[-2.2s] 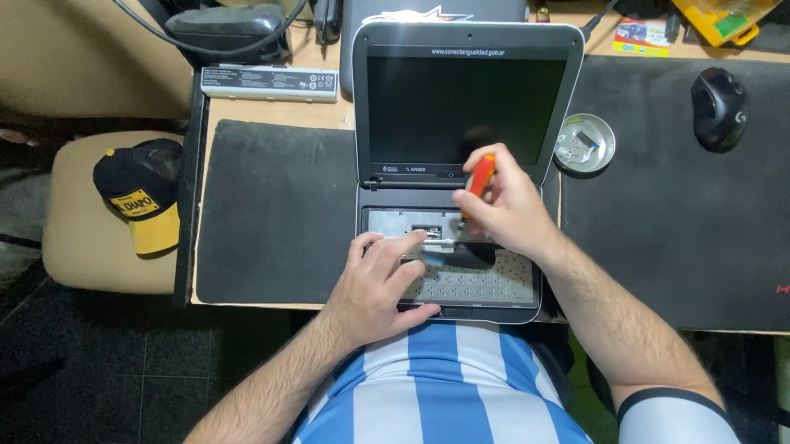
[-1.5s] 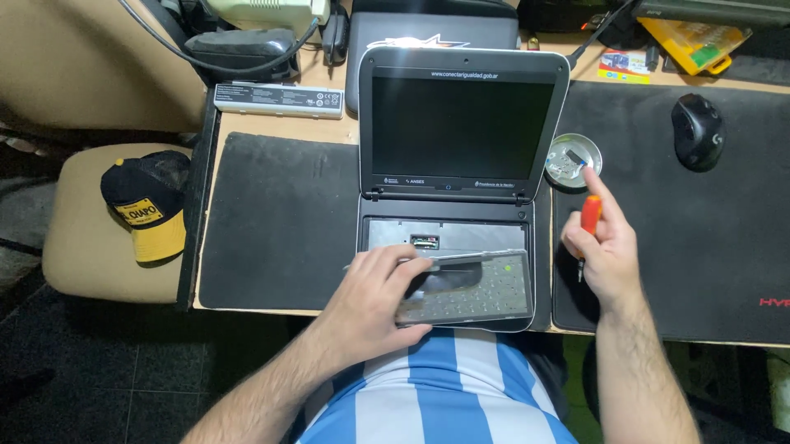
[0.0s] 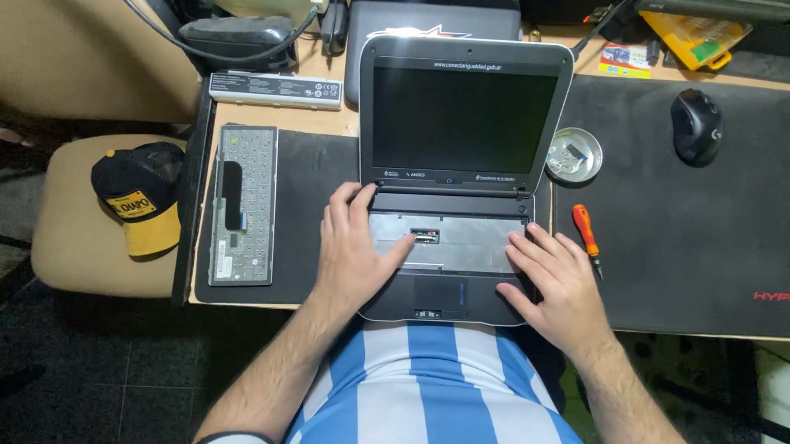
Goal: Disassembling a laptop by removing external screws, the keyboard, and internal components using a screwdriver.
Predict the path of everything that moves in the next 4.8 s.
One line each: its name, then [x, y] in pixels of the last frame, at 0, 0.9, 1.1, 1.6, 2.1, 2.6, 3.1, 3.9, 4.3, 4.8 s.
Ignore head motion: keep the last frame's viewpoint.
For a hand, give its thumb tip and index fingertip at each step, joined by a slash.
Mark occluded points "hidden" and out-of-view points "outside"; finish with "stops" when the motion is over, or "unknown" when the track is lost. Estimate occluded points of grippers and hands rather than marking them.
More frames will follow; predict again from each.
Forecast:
black laptop keyboard with silver back: [244, 205] [244, 205] [244, 205] [244, 205] [244, 205] [244, 205] [244, 205] [246, 195] [246, 190] [206, 173]
silver metal cover plate: [447, 243] [447, 243] [452, 243] [436, 243] [422, 242] [455, 252] [448, 278] [231, 190] [232, 191] [183, 176]
left hand: [410, 236]/[375, 186] [408, 232]/[394, 188] [409, 231]/[395, 192] [388, 232]/[382, 206] [369, 239]/[377, 229] [392, 258]/[406, 250] [411, 339]/[406, 301] [277, 225]/[215, 202] [278, 231]/[227, 206] [205, 207]/[199, 206]
right hand: [497, 282]/[505, 248] [483, 299]/[495, 257] [481, 307]/[488, 262] [479, 306]/[487, 255] [517, 267]/[524, 235] [510, 241]/[515, 232] [498, 275]/[499, 230] [506, 239]/[531, 208] [504, 240]/[518, 215] [498, 240]/[508, 219]

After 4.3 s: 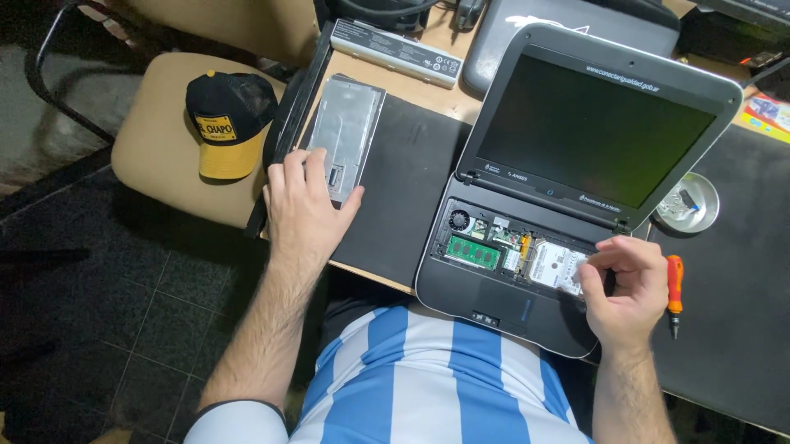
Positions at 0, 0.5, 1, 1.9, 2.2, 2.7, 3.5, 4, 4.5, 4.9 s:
orange-handled screwdriver: [675, 292] [675, 292] [675, 292] [675, 292] [675, 292] [675, 292] [675, 292] [675, 272] [689, 268] [678, 264]
black laptop keyboard with silver back: [343, 142] [317, 115] [337, 168] [338, 168] [334, 157] [332, 154] [336, 148] [333, 156] stops
silver metal cover plate: [342, 139] [309, 113] hidden hidden hidden hidden hidden hidden hidden hidden
open gray laptop: [547, 197] [547, 197] [547, 197] [547, 197] [547, 197] [547, 197] [547, 197] [549, 195] [535, 197] [527, 227]
left hand: [359, 191]/[320, 153] [305, 148]/[299, 145] [316, 174]/[294, 132] [352, 187]/[333, 153] [351, 170]/[329, 136] [350, 165]/[323, 120] [359, 165]/[356, 137] [451, 202]/[458, 156] [457, 128]/[472, 110] [448, 150]/[465, 150]
right hand: [587, 266]/[614, 245] [581, 264]/[599, 245] [579, 263]/[595, 244] [578, 258]/[585, 250] [577, 259]/[584, 251] [577, 258]/[582, 251] [581, 255]/[584, 251] [676, 280]/[694, 270] [701, 261]/[666, 257] [687, 252]/[664, 265]

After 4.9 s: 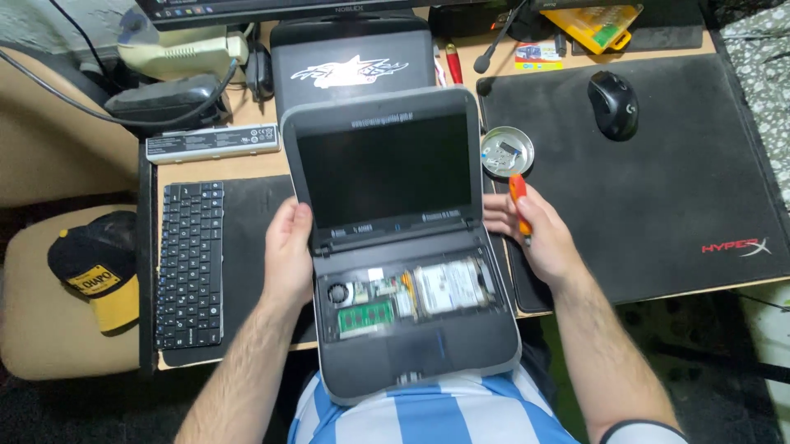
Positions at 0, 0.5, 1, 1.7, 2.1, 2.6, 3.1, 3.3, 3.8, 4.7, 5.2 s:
orange-handled screwdriver: [521, 207] [513, 250] [498, 263] [494, 177] [489, 184] [486, 190] [480, 203] [480, 201] [483, 190] stops
open gray laptop: [399, 236] [413, 303] [415, 325] [413, 329] stops
left hand: [300, 205]/[317, 197] [321, 270]/[329, 247] [329, 298]/[334, 283] [317, 229]/[319, 215] [326, 223]/[327, 223] [320, 228]/[325, 225] [321, 236]/[325, 225] stops
right hand: [518, 196]/[511, 213] [510, 246]/[500, 256] [495, 268]/[511, 282] [489, 192]/[492, 179] [474, 193]/[491, 166] [475, 198]/[490, 176] [480, 204]/[473, 186] [488, 197]/[476, 175] [499, 173]/[479, 163] [497, 165]/[467, 167] [487, 187]/[474, 167]

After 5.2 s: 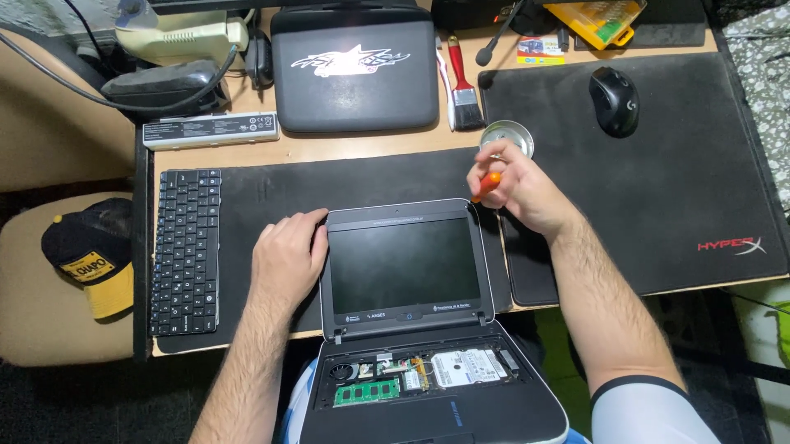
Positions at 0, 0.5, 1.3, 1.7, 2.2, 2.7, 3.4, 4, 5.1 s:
orange-handled screwdriver: [486, 185] [476, 185] [484, 174] [481, 177] [483, 178] [475, 189] [523, 143] [537, 135] [398, 186]
right hand: [487, 178]/[474, 158] [480, 181]/[474, 167] [473, 179]/[467, 162] [471, 181]/[463, 165] [474, 191]/[465, 163] [481, 184]/[466, 186] [531, 137]/[527, 127] [530, 132]/[534, 132] [391, 209]/[396, 146]

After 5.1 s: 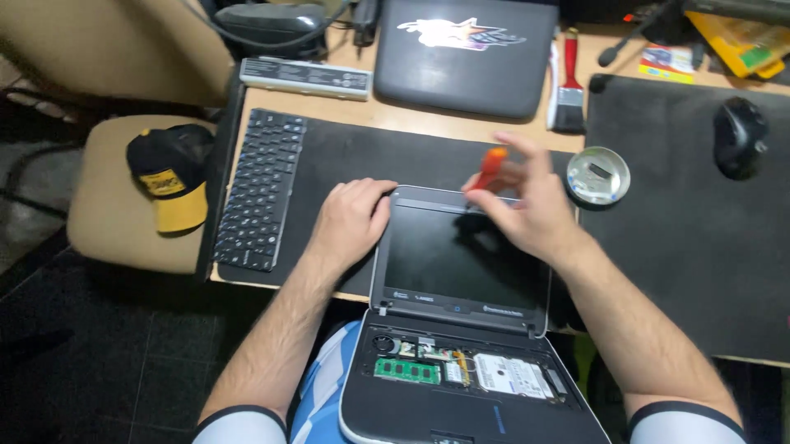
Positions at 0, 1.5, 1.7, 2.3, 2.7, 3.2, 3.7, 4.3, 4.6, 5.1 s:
orange-handled screwdriver: [485, 175] hidden hidden [392, 180] [390, 173] [389, 171] [398, 177] [390, 167] [394, 166] [423, 166]
left hand: [386, 197]/[396, 186] [385, 198]/[387, 194] [386, 199]/[386, 195] [385, 198]/[387, 191] [385, 197]/[388, 190] [385, 197]/[384, 196] [384, 198]/[383, 197] [386, 197]/[386, 194] [384, 200]/[381, 198] [386, 197]/[393, 188]
right hand: [471, 198]/[496, 133] [382, 169]/[366, 169] [386, 171]/[387, 156] [389, 153]/[370, 163] [392, 151]/[375, 166] [400, 151]/[372, 151] [379, 194]/[386, 160] [392, 163]/[372, 159] [382, 173]/[375, 161] [418, 165]/[411, 152]

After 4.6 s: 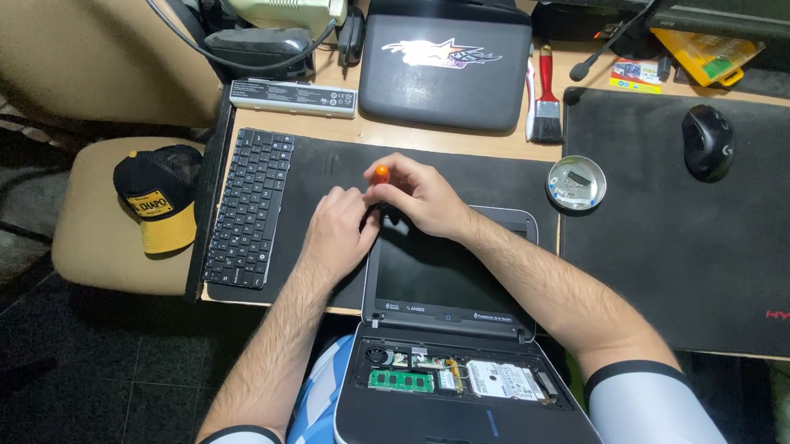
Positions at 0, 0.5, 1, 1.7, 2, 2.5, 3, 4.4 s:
orange-handled screwdriver: [381, 180] [410, 179] [624, 158] [605, 233] [564, 313] [550, 322] [548, 327] [549, 334]
left hand: [373, 213]/[371, 211] [375, 210]/[382, 201] [375, 211]/[382, 201] [371, 249]/[379, 228] [371, 260]/[380, 243] stops
right hand: [371, 187]/[364, 176] [405, 178]/[398, 166] [598, 166]/[600, 155] [572, 246]/[640, 195] [542, 322]/[585, 287] [530, 325]/[554, 303] [532, 329]/[552, 312] [565, 336]/[538, 340]

